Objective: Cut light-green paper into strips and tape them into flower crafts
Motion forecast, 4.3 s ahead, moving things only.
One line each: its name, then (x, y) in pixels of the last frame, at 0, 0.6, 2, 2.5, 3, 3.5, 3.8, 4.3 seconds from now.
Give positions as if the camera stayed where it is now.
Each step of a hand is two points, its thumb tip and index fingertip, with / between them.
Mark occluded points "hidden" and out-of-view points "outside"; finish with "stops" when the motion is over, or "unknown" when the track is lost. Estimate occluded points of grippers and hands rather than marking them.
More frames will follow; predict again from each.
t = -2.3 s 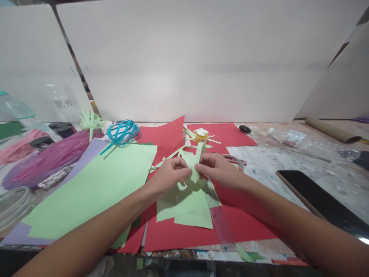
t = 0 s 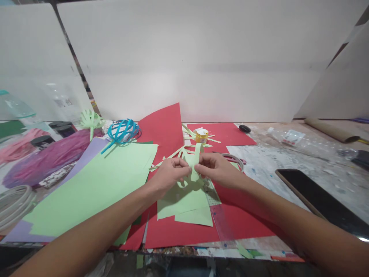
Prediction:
light-green paper flower with round base: (191, 167) (191, 167) (191, 167) (190, 165) (191, 166) (191, 166) (191, 166) (194, 177)
left hand: (192, 170)/(187, 172) (192, 171)/(189, 173) (194, 169)/(189, 172) (193, 169)/(188, 172) (193, 169)/(189, 172) (194, 169)/(189, 172) (194, 170)/(188, 173) (192, 183)/(189, 180)
right hand: (195, 168)/(198, 173) (194, 167)/(201, 173) (195, 168)/(201, 173) (196, 167)/(200, 172) (196, 168)/(201, 172) (196, 168)/(201, 174) (196, 168)/(201, 174) (196, 159)/(205, 167)

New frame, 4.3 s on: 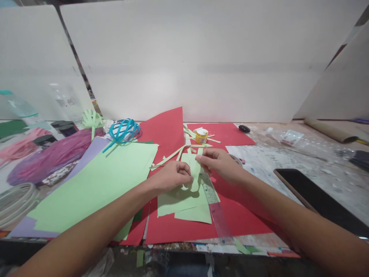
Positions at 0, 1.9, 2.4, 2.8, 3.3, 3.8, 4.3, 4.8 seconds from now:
light-green paper flower with round base: (193, 175) (195, 176) (195, 176) (195, 176) (199, 177) (201, 177) (201, 173) (188, 159)
light-green paper strip: (199, 158) (210, 166) (210, 166) (210, 166) (209, 165) (210, 166) (213, 157) hidden
light-green paper strip: (167, 159) (167, 159) (167, 159) (167, 159) (170, 158) (178, 148) (206, 130) (237, 151)
right hand: (195, 158)/(205, 166) (203, 150)/(195, 132) (230, 162)/(225, 157) (209, 144)/(206, 144) (189, 146)/(187, 146) (189, 137)/(193, 140) (210, 118)/(214, 120) (203, 151)/(203, 154)

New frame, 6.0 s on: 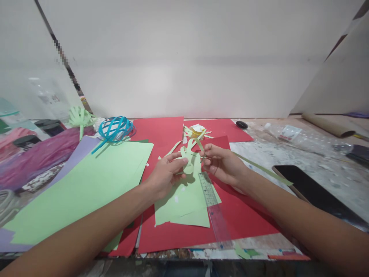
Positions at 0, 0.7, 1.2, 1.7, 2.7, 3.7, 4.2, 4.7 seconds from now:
light-green paper strip: (254, 164) (244, 178) (242, 185) (212, 175) (216, 156) (207, 150) (208, 150) (205, 154)
left hand: (190, 160)/(184, 156) (193, 162)/(186, 157) (193, 165)/(187, 160) (192, 165)/(188, 161) (190, 162)/(185, 165) (194, 167)/(191, 173) (192, 163)/(189, 168) (193, 166)/(192, 170)
right hand: (205, 154)/(207, 152) (192, 168)/(198, 176) (192, 166)/(198, 174) (193, 164)/(200, 175) (199, 156)/(200, 170) (196, 164)/(205, 171) (196, 164)/(200, 169) (195, 169)/(195, 170)

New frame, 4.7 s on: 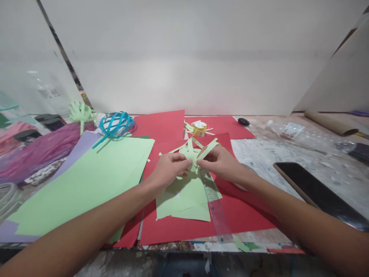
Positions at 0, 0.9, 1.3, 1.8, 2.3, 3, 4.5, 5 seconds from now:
light-green paper flower with round base: (192, 158) (193, 160) (193, 160) (193, 159) (194, 159) (143, 112) (194, 158) (196, 163)
light-green paper strip: (178, 148) (178, 148) hidden hidden hidden (171, 159) (205, 157) (196, 174)
left hand: (195, 162)/(193, 166) (196, 165)/(192, 173) (197, 167)/(192, 173) (196, 165)/(186, 158) (196, 159)/(193, 161) (130, 105)/(127, 102) (195, 163)/(199, 162) (202, 171)/(195, 174)
right hand: (196, 165)/(196, 166) (197, 168)/(193, 169) (195, 169)/(196, 171) (193, 168)/(197, 171) (198, 165)/(193, 165) (198, 163)/(193, 157) (209, 158)/(214, 163) (207, 156)/(212, 162)

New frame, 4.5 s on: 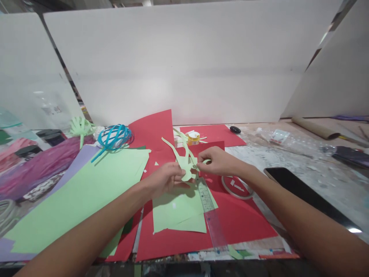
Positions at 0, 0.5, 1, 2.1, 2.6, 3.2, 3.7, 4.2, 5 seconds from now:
light-green paper strip: (196, 166) (188, 183) (199, 162) (199, 150) (200, 148) (194, 154) (194, 154) (194, 154) (190, 155)
left hand: (187, 172)/(191, 171) (194, 179)/(188, 182) (191, 176)/(190, 178) (188, 173)/(190, 179) (183, 162)/(181, 171) (184, 164)/(183, 173) (184, 165)/(183, 175) (184, 168)/(183, 178) (184, 166)/(183, 174)
right hand: (201, 166)/(206, 171) (199, 165)/(203, 170) (202, 152)/(205, 155) (187, 166)/(193, 170) (191, 155)/(196, 162) (186, 164)/(187, 163) (186, 166)/(185, 165) (186, 166)/(186, 166) (184, 167)/(185, 169)

